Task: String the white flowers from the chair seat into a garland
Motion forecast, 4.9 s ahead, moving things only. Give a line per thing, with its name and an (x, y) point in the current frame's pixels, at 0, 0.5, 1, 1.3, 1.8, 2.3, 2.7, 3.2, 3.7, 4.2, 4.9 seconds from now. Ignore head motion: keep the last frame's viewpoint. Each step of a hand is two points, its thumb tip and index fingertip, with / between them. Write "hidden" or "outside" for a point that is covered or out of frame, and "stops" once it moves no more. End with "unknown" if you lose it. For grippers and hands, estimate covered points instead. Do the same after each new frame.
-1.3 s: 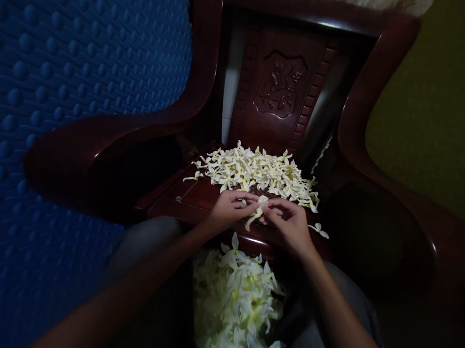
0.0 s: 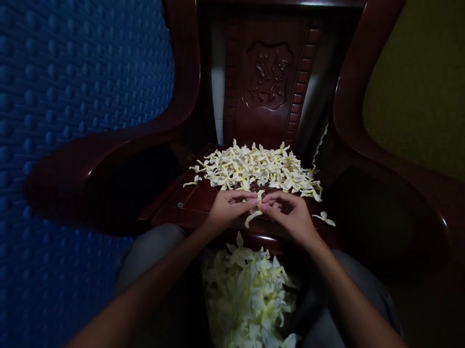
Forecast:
white flower: (256, 208) (249, 198) (256, 206) (258, 210) (247, 199) (250, 202) (258, 208) (245, 195) (256, 211) (254, 209) (252, 206)
white flower: hidden hidden hidden hidden hidden hidden hidden (274, 206) (266, 210) (265, 208) (272, 209)
left hand: (260, 202)/(257, 196) (247, 186)/(243, 183) (259, 200)/(256, 195) (262, 204)/(259, 199) (250, 190)/(247, 186) (257, 196)/(252, 191) (264, 204)/(260, 199) (248, 187)/(244, 183) (265, 206)/(261, 199) (262, 203)/(257, 196) (261, 202)/(256, 195)
right hand: (261, 207)/(262, 204) (265, 209)/(264, 208) (263, 206)/(263, 202) (261, 210)/(262, 203) (265, 204)/(267, 204) (264, 204)/(264, 207) (266, 203)/(265, 209) (277, 194)/(280, 201) (267, 199)/(266, 195) (269, 197)/(265, 198) (268, 201)/(271, 196)

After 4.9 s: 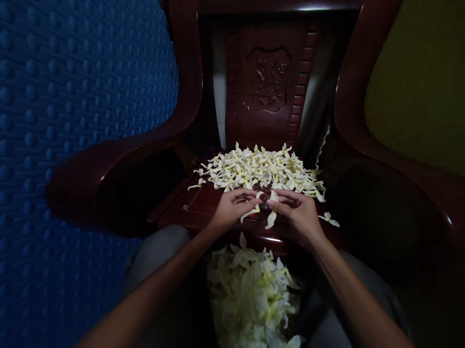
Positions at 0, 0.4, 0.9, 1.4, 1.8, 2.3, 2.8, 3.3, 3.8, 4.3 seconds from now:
white flower: (254, 207) (255, 209) (253, 205) (247, 204) (250, 211) (256, 207) (270, 190) (268, 190) (269, 190) (272, 184)
white flower: (272, 210) (271, 213) (267, 207) (276, 238) (263, 207) hidden hidden hidden hidden hidden
left hand: (262, 203)/(257, 197) (262, 203)/(258, 198) (266, 205)/(266, 205) (251, 192)/(249, 196) (259, 200)/(262, 197) (256, 198)/(255, 186) (280, 193)/(274, 187) (283, 182)/(273, 180) (280, 183)/(273, 182) (286, 187)/(279, 182)
right hand: (269, 202)/(271, 197) (264, 208)/(274, 205) (259, 210)/(270, 213) (259, 237)/(273, 231) (256, 215)/(264, 200) (262, 234)/(261, 216) (283, 198)/(275, 197) (287, 193)/(279, 192) (288, 195)/(283, 199) (291, 202)/(288, 206)

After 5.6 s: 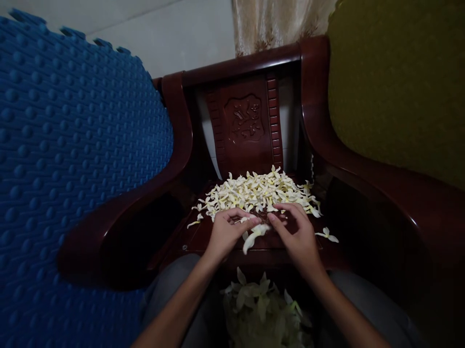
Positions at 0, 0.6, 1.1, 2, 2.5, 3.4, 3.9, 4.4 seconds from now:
white flower: (254, 233) (262, 227) (257, 236) (259, 235) (261, 235) (266, 227) (260, 229) (268, 224)
left hand: (261, 220)/(253, 220) (264, 219)/(261, 214) (267, 225)/(256, 225) (266, 225)/(263, 224) (268, 221)/(267, 224) (265, 217)/(263, 216) (264, 220)/(260, 210) (267, 221)/(263, 211)
right hand: (270, 216)/(271, 210) (265, 223)/(268, 221) (257, 235)/(268, 228) (263, 234)/(267, 223) (262, 231)/(270, 226) (271, 218)/(274, 217) (261, 233)/(262, 220) (271, 217)/(274, 221)

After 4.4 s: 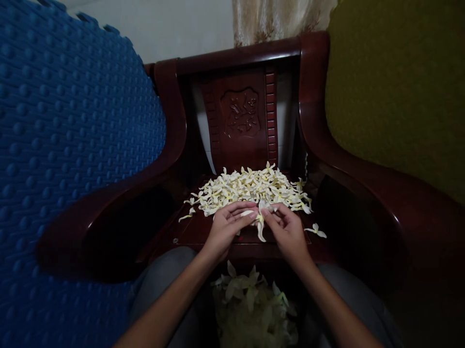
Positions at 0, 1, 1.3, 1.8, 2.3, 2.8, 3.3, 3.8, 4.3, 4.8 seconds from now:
white flower: (259, 218) (252, 229) (258, 221) (255, 225) (256, 223) (259, 218) (260, 218) (260, 219) (255, 223) (253, 226)
left hand: (259, 215)/(255, 206) (258, 216)/(245, 218) (259, 216)/(255, 210) (256, 212)/(254, 207) (258, 212)/(256, 213) (261, 216)/(257, 216) (259, 214)/(256, 221) (256, 209)/(252, 221) (256, 212)/(249, 221) (258, 213)/(257, 213)
right hand: (262, 212)/(265, 216) (251, 227)/(256, 217) (260, 217)/(265, 214) (253, 224)/(261, 220) (256, 221)/(260, 222) (260, 216)/(269, 217) (261, 216)/(270, 217) (259, 218)/(269, 219) (253, 220)/(261, 223) (252, 224)/(262, 224)

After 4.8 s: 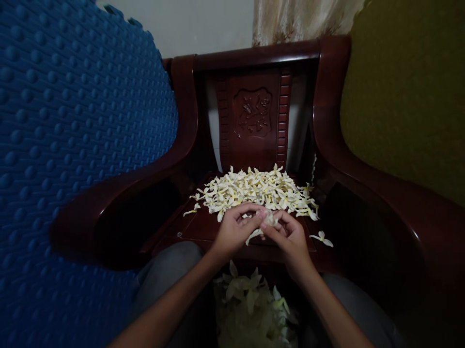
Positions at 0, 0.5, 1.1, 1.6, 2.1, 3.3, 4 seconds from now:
white flower: (262, 227) (259, 230) (265, 222) (262, 220) (241, 211) (248, 226) (248, 227)
white flower: hidden hidden hidden hidden (277, 215) (273, 244) (274, 237)
left hand: (268, 215)/(266, 215) (266, 217)/(263, 217) (264, 213)/(257, 213) (267, 213)/(261, 210) (247, 198)/(236, 199) (264, 213)/(256, 212) (260, 207)/(260, 213)
right hand: (262, 225)/(271, 227) (260, 228)/(268, 229) (270, 217)/(268, 217) (270, 216)/(263, 204) (280, 210)/(273, 209) (252, 238)/(258, 240) (263, 226)/(263, 228)

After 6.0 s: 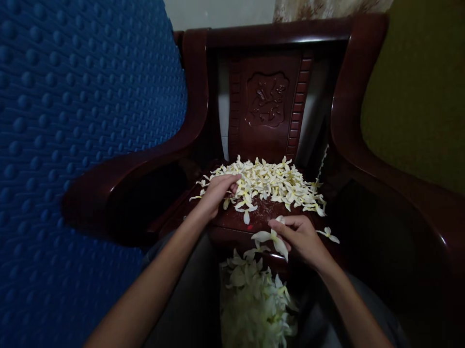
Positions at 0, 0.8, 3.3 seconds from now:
white flower: (246, 210) (252, 213) (267, 213)
right hand: (270, 223)/(279, 243) (267, 226)/(280, 248) (263, 257)/(268, 261)

